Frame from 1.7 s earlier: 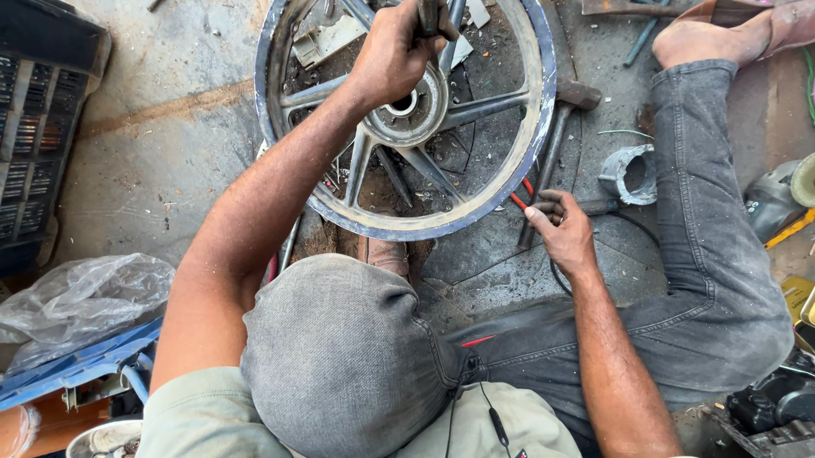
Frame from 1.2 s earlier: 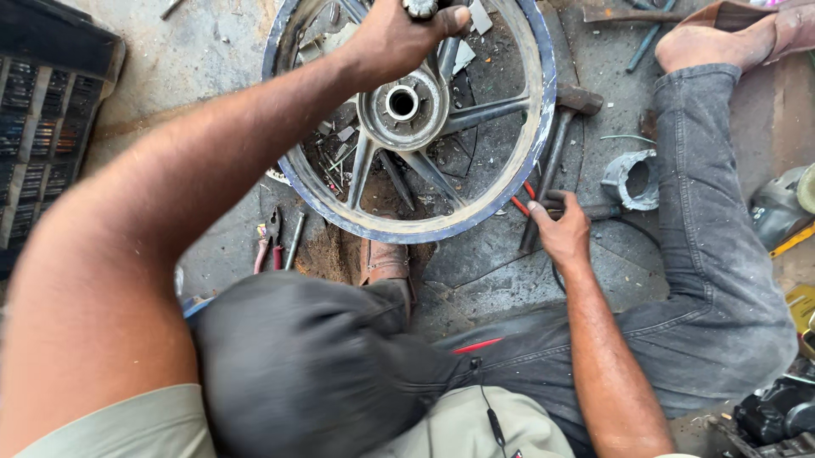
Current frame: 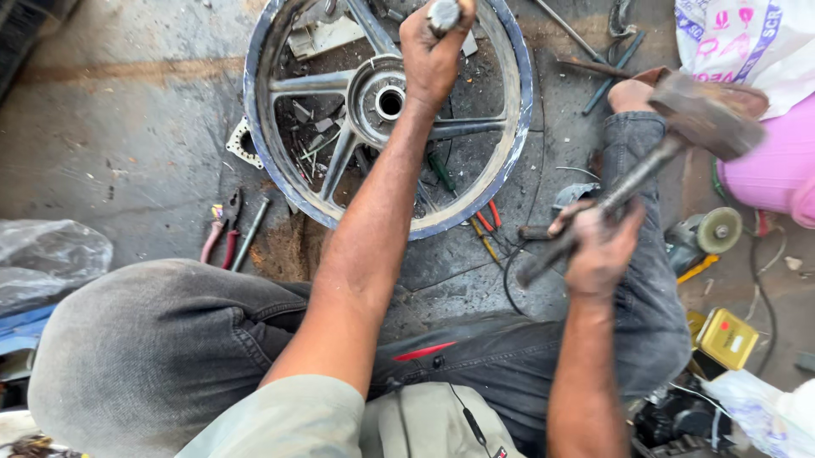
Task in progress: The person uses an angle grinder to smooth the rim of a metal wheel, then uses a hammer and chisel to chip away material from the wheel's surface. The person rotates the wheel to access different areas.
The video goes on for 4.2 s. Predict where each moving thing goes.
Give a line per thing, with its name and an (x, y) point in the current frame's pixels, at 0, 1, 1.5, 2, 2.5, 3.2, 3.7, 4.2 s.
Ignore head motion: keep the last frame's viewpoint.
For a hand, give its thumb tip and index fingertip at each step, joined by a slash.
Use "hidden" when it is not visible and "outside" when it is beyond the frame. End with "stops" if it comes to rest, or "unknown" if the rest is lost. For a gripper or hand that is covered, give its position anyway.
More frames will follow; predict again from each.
metal-handled sledge hammer: (643, 172) (552, 74) (531, 92) (542, 84) (772, 45) (629, 166) (564, 83) outside
long steel chisel: (436, 31) (445, 41) (443, 41) (453, 37) (458, 39) (462, 41) stops
left hand: (471, 3)/(473, 15) outside/(473, 5) (481, 5)/(467, 1) (486, 10)/(469, 18) (490, 16)/(476, 10) (499, 12)/(482, 16) stops
right hand: (582, 213)/(606, 193) (542, 100)/(548, 64) (530, 92)/(526, 106) (556, 90)/(534, 121) outside (645, 179)/(606, 192) (576, 90)/(555, 113) (700, 85)/(651, 112)

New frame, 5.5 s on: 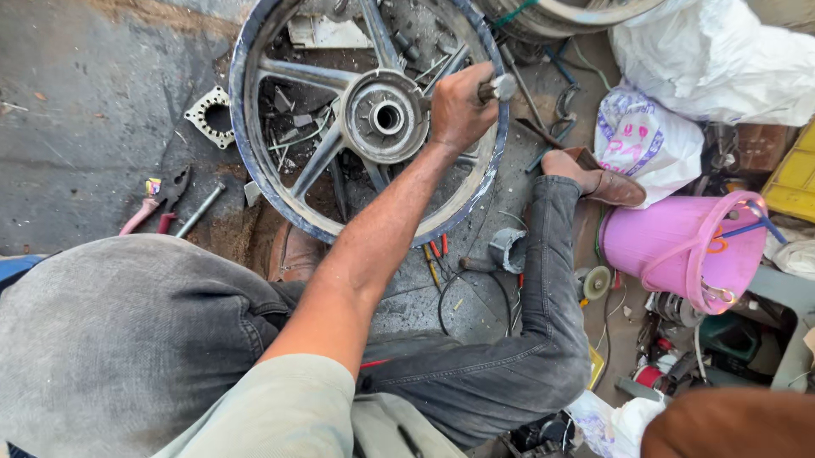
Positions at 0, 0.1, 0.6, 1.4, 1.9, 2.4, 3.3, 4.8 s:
metal-handled sledge hammer: (723, 246) (720, 246) (778, 309) (727, 326) (701, 335) (543, 193) (480, 199) (575, 176)
long steel chisel: (467, 95) (468, 94) (471, 96) (467, 89) (461, 88) (454, 82) (459, 95) (461, 91)
left hand: (506, 80)/(488, 80) (506, 83)/(496, 74) (508, 83)/(501, 64) (511, 61)/(493, 74) (489, 68)/(480, 63) (488, 58)/(476, 52) (498, 87)/(491, 68) (501, 72)/(483, 69)
right hand: (751, 240)/(681, 239) (657, 190)/(610, 198) outside (784, 234)/(692, 237) (813, 290)/(736, 279) (514, 199)/(523, 206) (457, 202)/(463, 201) (564, 201)/(548, 203)

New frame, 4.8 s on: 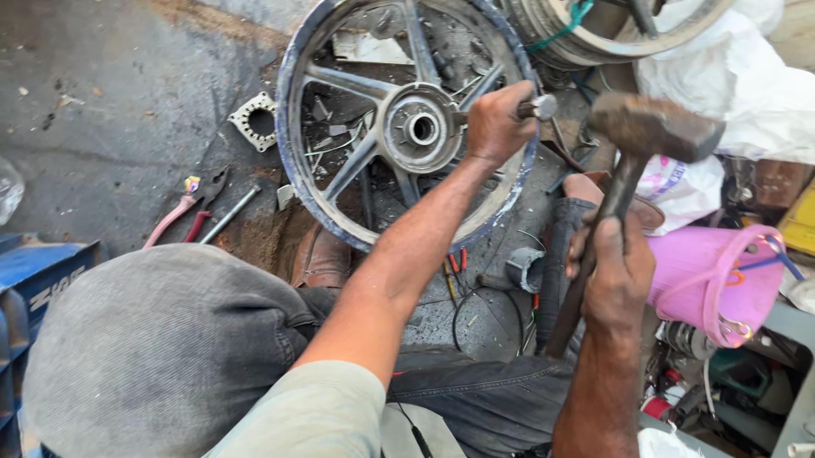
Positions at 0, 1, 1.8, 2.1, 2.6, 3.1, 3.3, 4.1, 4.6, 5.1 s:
metal-handled sledge hammer: (618, 201) (701, 248) outside (576, 221) (687, 292) (549, 290) (552, 297) (507, 295) (480, 292) (482, 293)
long steel chisel: (504, 112) (503, 114) (494, 115) (487, 114) (527, 148) (523, 242) (484, 269) (422, 302) stops
left hand: (546, 96)/(529, 93) (542, 101)/(533, 94) (528, 109)/(523, 101) (526, 107)/(523, 93) (568, 156)/(565, 149) (533, 283)/(546, 275) (473, 318)/(478, 313) (416, 151)/(418, 147) (406, 99)/(409, 97) (404, 103)/(396, 90)
right hand: (606, 226)/(588, 227) (732, 244)/(680, 245) outside/(785, 316) (583, 233)/(563, 245) (691, 322)/(639, 308) (567, 294)/(536, 295) (558, 297)/(534, 300) (503, 282)/(492, 292) (468, 282)/(466, 295) (469, 283)/(469, 296)

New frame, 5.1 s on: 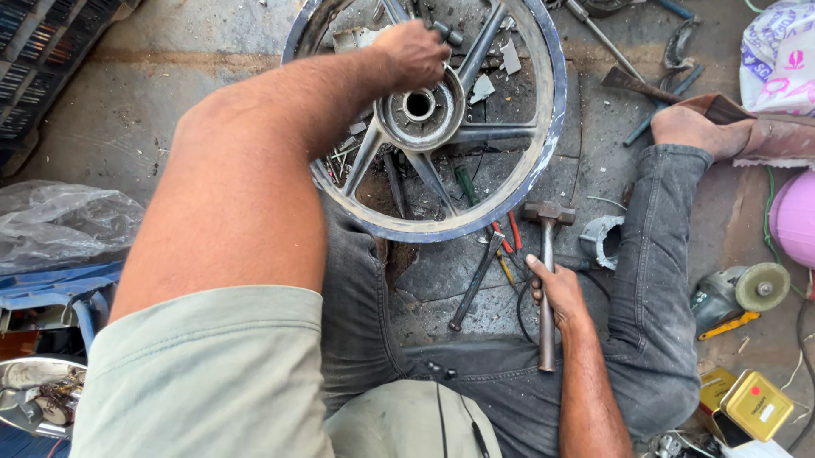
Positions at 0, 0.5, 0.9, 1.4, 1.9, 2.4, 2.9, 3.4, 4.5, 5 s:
spoked metal wheel with blue rim: (420, 104) (420, 104) (420, 104) (420, 104) (420, 104) (420, 104) (423, 111) (423, 115) stops
broken grey metal fragment: hidden (417, 41) (372, 19) hidden hidden hidden hidden hidden hidden hidden
left hand: (415, 79)/(405, 69) (403, 30)/(406, 31) (382, 52)/(385, 48) (360, 77)/(360, 69) (352, 82)/(353, 73) (400, 231)/(404, 209) (418, 250)/(430, 226) (424, 271)/(445, 226) (418, 251)/(446, 220) (410, 261)/(414, 229)

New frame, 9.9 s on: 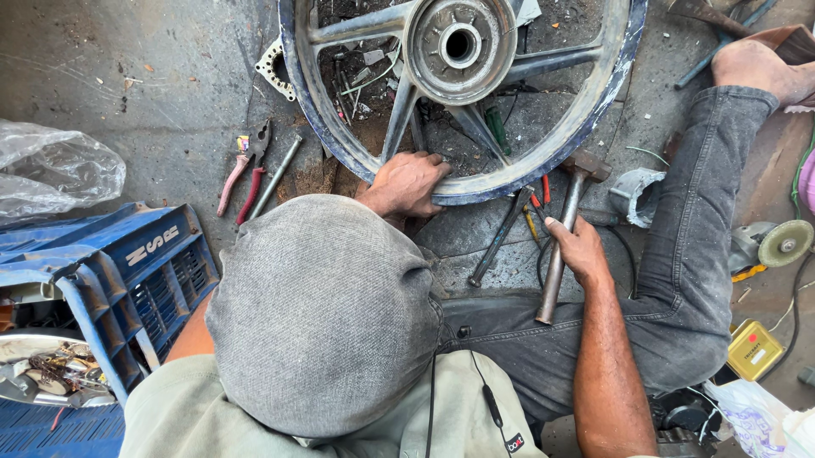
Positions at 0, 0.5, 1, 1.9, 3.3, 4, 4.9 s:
metal-handled sledge hammer: (564, 228) (567, 227) (563, 224) (554, 210) (585, 216) (581, 216) (576, 218)
long steel chisel: (498, 239) (498, 239) (498, 239) (498, 239) (516, 240) (561, 78) (468, 4)
left hand: (439, 210)/(438, 173) (439, 210)/(440, 178) (429, 209)/(442, 175) (508, 186)/(500, 148) (527, 241)/(509, 208) (507, 70)/(485, 74) outside/(430, 3)
right hand: (549, 220)/(557, 229) (551, 220)/(555, 225) (549, 217)/(557, 226) (545, 212)/(551, 217) (582, 209)/(574, 218) (578, 211)/(573, 219) (569, 222)/(566, 227)

